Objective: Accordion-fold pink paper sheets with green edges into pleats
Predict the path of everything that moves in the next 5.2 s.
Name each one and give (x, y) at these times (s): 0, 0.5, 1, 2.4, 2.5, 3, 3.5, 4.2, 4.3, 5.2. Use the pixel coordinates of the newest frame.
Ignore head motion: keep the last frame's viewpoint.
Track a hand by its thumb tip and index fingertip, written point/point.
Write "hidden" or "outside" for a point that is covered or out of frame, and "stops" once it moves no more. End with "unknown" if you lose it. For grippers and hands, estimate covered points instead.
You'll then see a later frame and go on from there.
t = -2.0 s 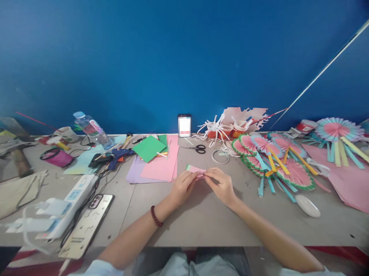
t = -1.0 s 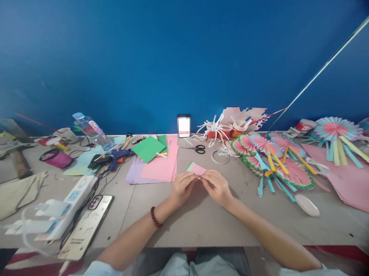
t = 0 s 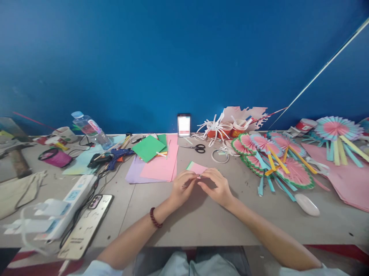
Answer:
right hand: (201, 181)/(199, 178) (203, 178)/(200, 179) (205, 179)/(202, 180) (206, 174)/(205, 175) (204, 175)/(204, 172) (203, 176)/(201, 178) stops

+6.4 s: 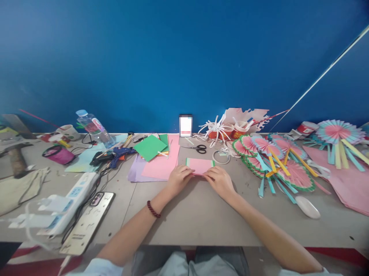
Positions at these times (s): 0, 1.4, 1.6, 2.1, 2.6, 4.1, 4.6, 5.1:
left hand: (194, 174)/(195, 172) (196, 175)/(195, 171) (196, 174)/(194, 169) (193, 172)/(193, 170) (192, 171)/(192, 172) (198, 179)/(202, 175) (191, 174)/(197, 171) (190, 172)/(194, 170)
right hand: (204, 174)/(203, 177) (203, 176)/(199, 177) (203, 176)/(200, 177) (203, 175)/(200, 177) (202, 176)/(199, 179) (209, 167)/(207, 169) (215, 167)/(208, 163) (214, 168)/(209, 167)

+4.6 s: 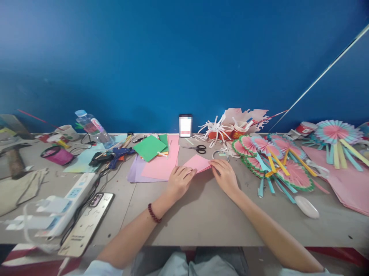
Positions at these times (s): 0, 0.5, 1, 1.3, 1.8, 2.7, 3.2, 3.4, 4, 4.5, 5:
pink paper sheet with green edges: (197, 164) (198, 162) (195, 164) (195, 164) (195, 164) (195, 163) (196, 163) (197, 165) (203, 177) (203, 179) (202, 181)
left hand: (191, 174)/(197, 171) (190, 173)/(194, 171) (190, 173)/(194, 174) (189, 171)/(192, 174) (192, 174)/(191, 175) (191, 173)/(190, 174) (189, 171)/(190, 172) (197, 175)/(197, 170) (200, 178)/(203, 177) (202, 177)/(204, 178) (200, 177)/(204, 180)
right hand: (215, 168)/(208, 164) (214, 168)/(209, 168) (210, 172)/(204, 175) (209, 170)/(206, 171) (209, 170)/(208, 172) (208, 173)/(206, 172) (209, 170)/(206, 168) (207, 171)/(204, 170) (206, 173)/(204, 171) (205, 173)/(203, 173) (204, 174)/(203, 174)

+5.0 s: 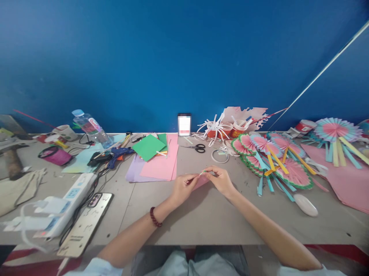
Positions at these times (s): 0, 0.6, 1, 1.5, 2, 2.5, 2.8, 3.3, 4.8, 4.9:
pink paper sheet with green edges: (201, 180) (201, 180) (201, 182) (202, 182) (201, 180) (202, 181) (201, 184) (201, 184) stops
left hand: (199, 177)/(202, 179) (199, 177)/(201, 182) (198, 180)/(199, 182) (199, 179)/(202, 179) (198, 177)/(201, 179) (197, 176)/(199, 182) (199, 178)/(201, 185) (199, 179)/(201, 181) (200, 179)/(199, 186) (199, 178)/(197, 188)
right hand: (203, 173)/(202, 174) (203, 173)/(202, 176) (201, 178)/(199, 178) (202, 175)/(202, 177) (206, 170)/(205, 171) (206, 171)/(206, 172) (203, 176)/(203, 176) (206, 173)/(209, 177) (202, 178)/(202, 179) (203, 175)/(203, 177)

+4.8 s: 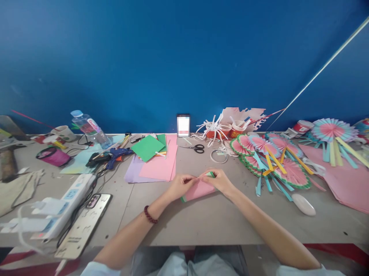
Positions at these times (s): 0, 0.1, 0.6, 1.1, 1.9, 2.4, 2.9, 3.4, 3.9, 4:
pink paper sheet with green edges: (199, 188) (200, 187) (203, 183) (203, 184) (199, 183) (197, 177) (196, 177) (196, 175) stops
left hand: (199, 179)/(198, 186) (198, 178)/(196, 188) (195, 176)/(196, 175) (193, 174)/(195, 176) (193, 177)/(197, 173) (192, 173)/(193, 173) (190, 173)/(193, 173) (196, 177)/(194, 164) (193, 173)/(193, 173) (193, 174)/(194, 174)
right hand: (201, 178)/(201, 179) (202, 175)/(201, 177) (206, 168)/(210, 173) (206, 169)/(209, 173) (205, 171)/(202, 174) stops

